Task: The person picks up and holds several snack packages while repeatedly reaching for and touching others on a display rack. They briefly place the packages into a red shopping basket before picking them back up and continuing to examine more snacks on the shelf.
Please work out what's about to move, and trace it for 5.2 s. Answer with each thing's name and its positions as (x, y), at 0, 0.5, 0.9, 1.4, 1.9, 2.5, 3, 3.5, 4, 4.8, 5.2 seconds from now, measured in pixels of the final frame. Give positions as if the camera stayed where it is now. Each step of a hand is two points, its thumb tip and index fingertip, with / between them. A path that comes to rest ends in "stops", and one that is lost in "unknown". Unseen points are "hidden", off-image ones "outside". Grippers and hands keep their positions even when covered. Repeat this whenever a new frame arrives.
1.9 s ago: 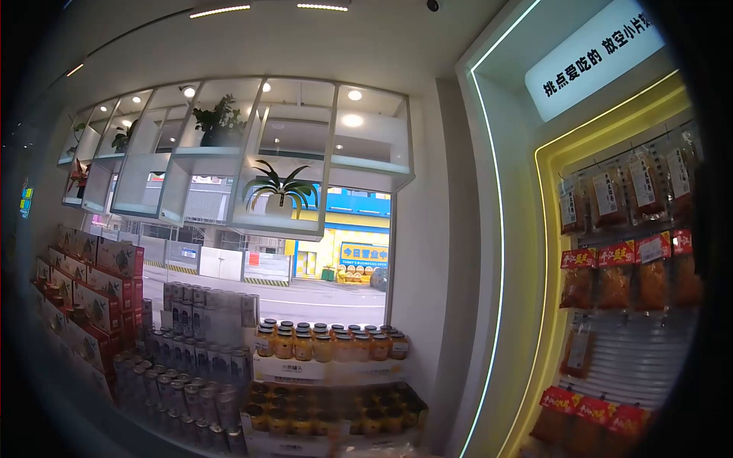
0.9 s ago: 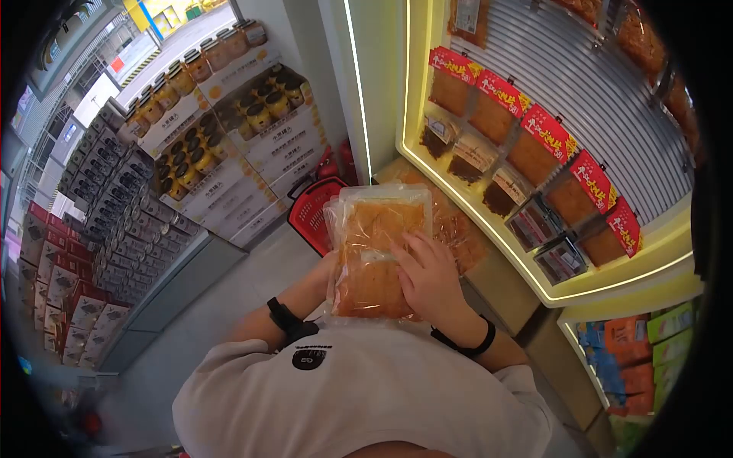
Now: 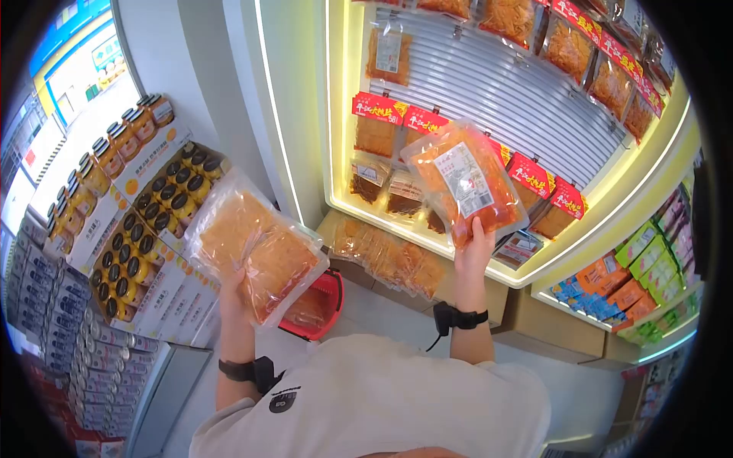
bunch of clear orange snack packs: (254, 248) (191, 246) (206, 220) (220, 209) (229, 203) (227, 189) (178, 209) (240, 226) (284, 227) (338, 213) (384, 201)
clear orange snack pack with white label: (464, 183) (462, 86) (457, 76) (455, 82) (447, 71) stops
clear orange snack pack with white label: hidden hidden hidden hidden hidden hidden (221, 221) (509, 138) (521, 113) (503, 97) (503, 97)
left hand: (241, 272)/(244, 255) (180, 266)/(189, 254) (195, 238)/(207, 226) (209, 225)/(221, 215) (218, 219)/(228, 209) (221, 210)/(236, 197) (186, 235)/(201, 218) (225, 241)/(241, 228) (270, 249)/(281, 236) (356, 225)/(375, 222) (349, 215)/(368, 210)
right hand: (475, 218)/(480, 206) (460, 114)/(471, 107) (454, 99)/(462, 96) (447, 104)/(452, 100) (439, 113)/(433, 115) (264, 235)/(243, 216) (256, 228)/(237, 217) (503, 175)/(511, 167) (520, 144)/(523, 143) (495, 147)/(495, 151) (385, 270)/(389, 235)

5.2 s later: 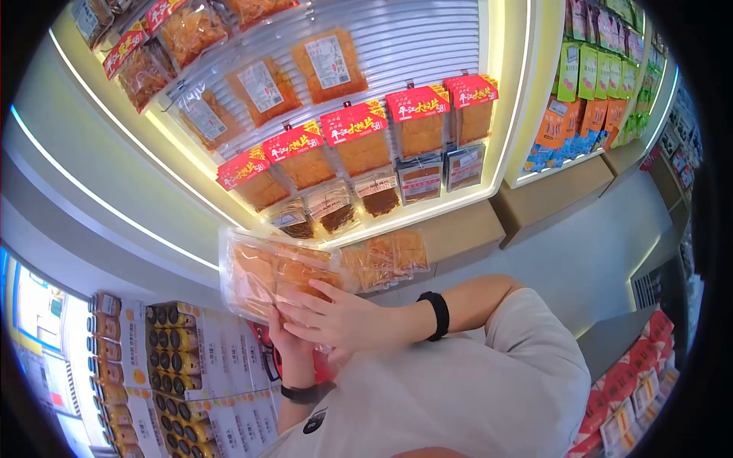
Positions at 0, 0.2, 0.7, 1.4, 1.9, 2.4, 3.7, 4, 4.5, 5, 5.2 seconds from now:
bunch of clear orange snack packs: (281, 281) (273, 288) (291, 296) (309, 333) (282, 317) (221, 304) (297, 307) (301, 315) (301, 318) (301, 320) (303, 300)
clear orange snack pack with white label: hidden hidden hidden hidden hidden (266, 288) (437, 44) (438, 46) (417, 44) (398, 41) (398, 41)
left hand: (270, 308)/(284, 287) (265, 316)/(278, 293) (274, 319)/(286, 294) (304, 364)/(301, 339) (275, 340)/(271, 325) (242, 324)/(247, 297) (296, 342)/(293, 315) (299, 350)/(296, 324) unknown
right hand: (321, 346)/(295, 324) (324, 331)/(293, 323) (376, 333)/(339, 320) (312, 65)/(303, 38) (352, 288)/(320, 278) (314, 279)/(294, 283) (451, 75)/(446, 65) (453, 78)/(449, 67) (427, 69)/(426, 62) (425, 103)/(419, 102) (392, 215)/(383, 192)

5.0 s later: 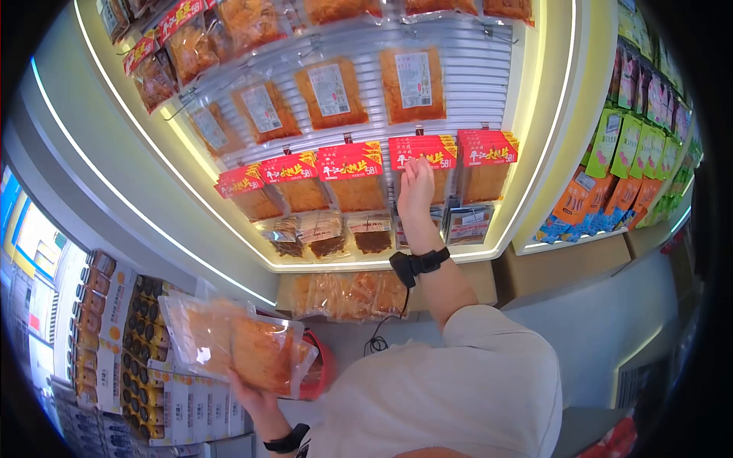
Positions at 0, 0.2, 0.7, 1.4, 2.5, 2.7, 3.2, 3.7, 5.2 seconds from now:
bunch of clear orange snack packs: (235, 343) (240, 329) (193, 322) (239, 318) (251, 310) (246, 316) (261, 300) (241, 321) (146, 363)
clear orange snack pack with white label: hidden hidden (239, 326) (511, 134) (497, 85) (494, 83) (484, 80) stops
left hand: (227, 370)/(234, 348) (232, 355)/(238, 334) (236, 341)/(233, 321) (232, 342)/(240, 323) (242, 335)/(250, 316) (241, 341)/(248, 324) (271, 325)/(249, 309) (236, 343)/(224, 329) (137, 379)/(139, 372)
right hand: (416, 161)/(414, 157) (324, 285)/(320, 261) (304, 334)/(276, 337) (524, 175)/(524, 164) (502, 111)/(500, 108) (499, 122)/(499, 123) (334, 312)/(306, 308) (287, 331)/(259, 329) (181, 189)/(182, 182)

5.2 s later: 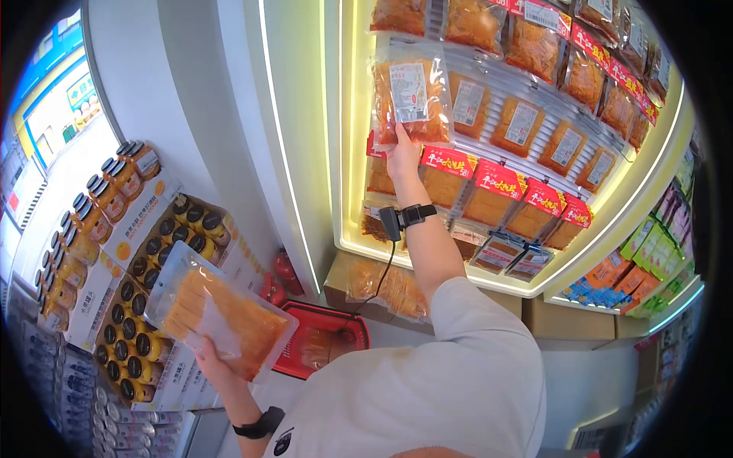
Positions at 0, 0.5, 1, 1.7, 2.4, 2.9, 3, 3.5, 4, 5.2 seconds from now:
bunch of clear orange snack packs: (221, 317) (221, 295) (250, 292) (281, 299) (349, 242) (486, 132) (493, 124) (495, 120) (477, 108) (474, 104)
left hand: (201, 339)/(197, 327) (203, 324)/(197, 313) (228, 324)/(217, 314) (253, 333)/(242, 325) (344, 263)/(315, 248) (354, 273)/(339, 252) (352, 274)/(338, 254) (345, 279)/(332, 261) (347, 280)/(334, 262) (316, 294)/(301, 280)
right hand: (397, 125)/(396, 119) (390, 126)/(392, 117) (392, 125)/(392, 117) (384, 126)/(379, 131) (375, 258)/(368, 236) (472, 172)/(465, 167) (477, 161)/(471, 156) (474, 150)/(468, 145) (460, 133)/(453, 131) (396, 84)/(404, 67)

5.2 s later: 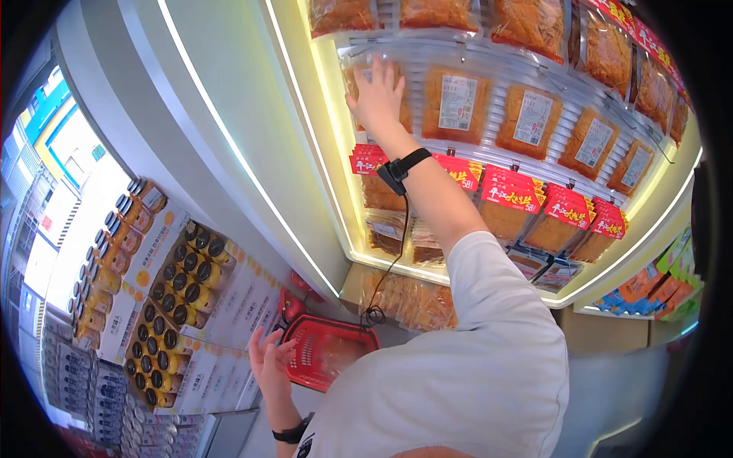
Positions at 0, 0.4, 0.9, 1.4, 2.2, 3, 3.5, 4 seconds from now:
stack of clear orange snack packs: (431, 308) (431, 308) (431, 308) (431, 308) (428, 281) (471, 299) (458, 301) (462, 298)
left hand: (269, 345)/(260, 329) (278, 336)/(272, 320) (286, 338)/(287, 328) (332, 348)/(346, 355) (367, 419)/(370, 421) (415, 391)/(414, 394) (434, 310)/(426, 302) (458, 318)/(448, 321)
right hand: (355, 95)/(361, 72) (420, 126)/(428, 107) (434, 263)/(433, 261) (458, 331)/(464, 333) (443, 312)/(465, 304) (480, 340)/(479, 324) (471, 323)/(472, 309) (476, 312)/(488, 308)

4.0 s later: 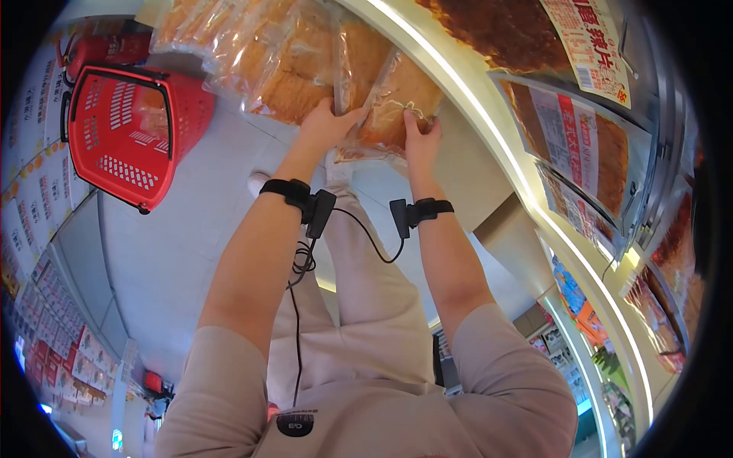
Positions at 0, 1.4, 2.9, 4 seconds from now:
left hand: (356, 110)/(333, 102) outside unknown

